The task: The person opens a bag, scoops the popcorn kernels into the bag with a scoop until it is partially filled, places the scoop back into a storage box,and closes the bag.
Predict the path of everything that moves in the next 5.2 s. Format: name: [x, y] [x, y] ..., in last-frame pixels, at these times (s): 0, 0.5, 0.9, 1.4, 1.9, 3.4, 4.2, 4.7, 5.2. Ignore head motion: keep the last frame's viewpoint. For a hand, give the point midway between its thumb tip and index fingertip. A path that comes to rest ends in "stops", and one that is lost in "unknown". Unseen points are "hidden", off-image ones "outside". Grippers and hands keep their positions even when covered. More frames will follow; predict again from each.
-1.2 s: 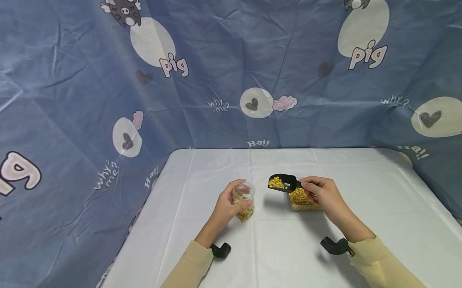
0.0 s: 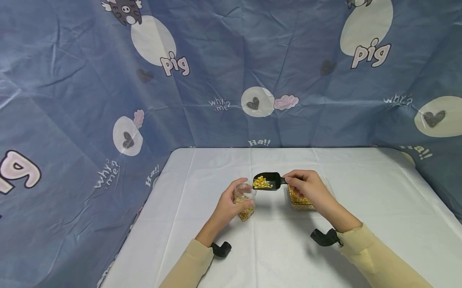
black plastic scoop: [269, 182] [263, 184] [259, 185] [257, 185] [257, 184] [259, 185] [280, 181] [295, 176] [308, 177]
right hand: [278, 179] [272, 180] [267, 181] [263, 181] [263, 180] [266, 184] [288, 181] [304, 177] [316, 175]

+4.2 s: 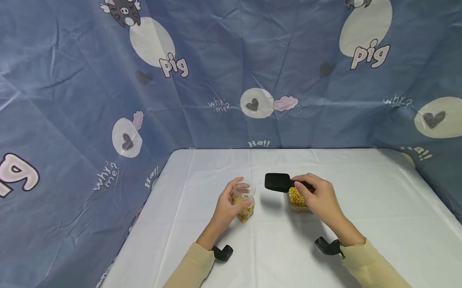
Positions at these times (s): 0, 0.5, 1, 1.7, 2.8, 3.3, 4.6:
black plastic scoop: [279, 182] [295, 178] [307, 178] [320, 184] [309, 188] [307, 189] [309, 194]
right hand: [288, 182] [303, 178] [315, 176] [325, 180] [313, 185] [310, 187] [317, 191]

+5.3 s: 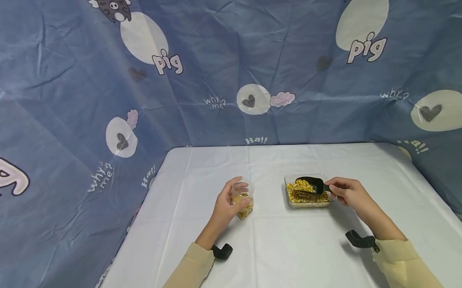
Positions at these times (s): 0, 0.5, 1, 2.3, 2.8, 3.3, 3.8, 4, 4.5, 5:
black plastic scoop: [311, 186] [314, 183] [313, 180] [292, 177] [284, 177] [276, 178] [267, 181] [263, 183] [257, 184] [253, 185]
right hand: [322, 185] [324, 184] [322, 181] [303, 177] [294, 177] [286, 178] [278, 179] [274, 181] [266, 180] [261, 179]

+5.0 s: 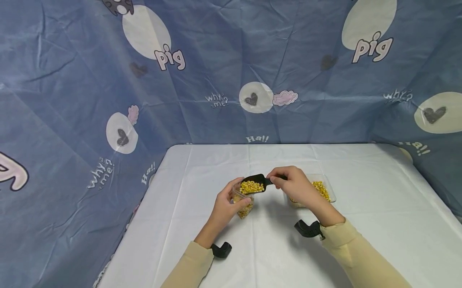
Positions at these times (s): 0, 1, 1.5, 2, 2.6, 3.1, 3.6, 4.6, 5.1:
black plastic scoop: [255, 184] [249, 187] [247, 188] [244, 188] [241, 187] [248, 183] [258, 180] [298, 177] [311, 181]
right hand: [263, 179] [255, 182] [252, 183] [249, 184] [252, 187] [255, 183] [265, 178] [305, 175] [315, 180]

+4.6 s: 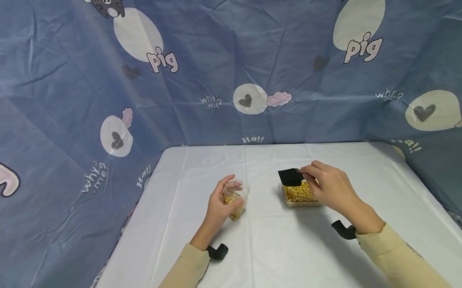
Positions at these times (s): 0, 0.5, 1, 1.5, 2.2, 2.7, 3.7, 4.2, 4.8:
black plastic scoop: [292, 177] [305, 181] [317, 179] [319, 186] [315, 190] [307, 190] [303, 189] [302, 190] [305, 187]
right hand: [299, 175] [309, 179] [326, 181] [326, 186] [324, 188] [308, 186] [305, 185] [304, 186] [314, 186]

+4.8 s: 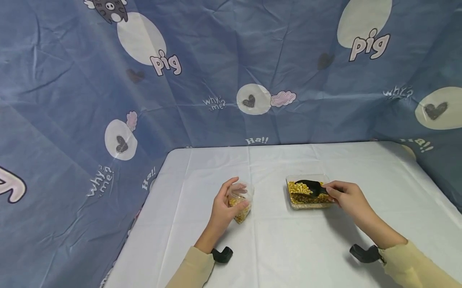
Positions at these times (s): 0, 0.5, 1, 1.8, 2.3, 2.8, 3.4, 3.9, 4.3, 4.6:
black plastic scoop: [310, 188] [314, 187] [314, 185] [312, 180] [304, 177] [291, 179] [275, 182] [266, 184] [261, 186] [258, 186]
right hand: [320, 187] [323, 188] [325, 187] [322, 182] [315, 180] [302, 180] [286, 181] [277, 183] [272, 183] [268, 184]

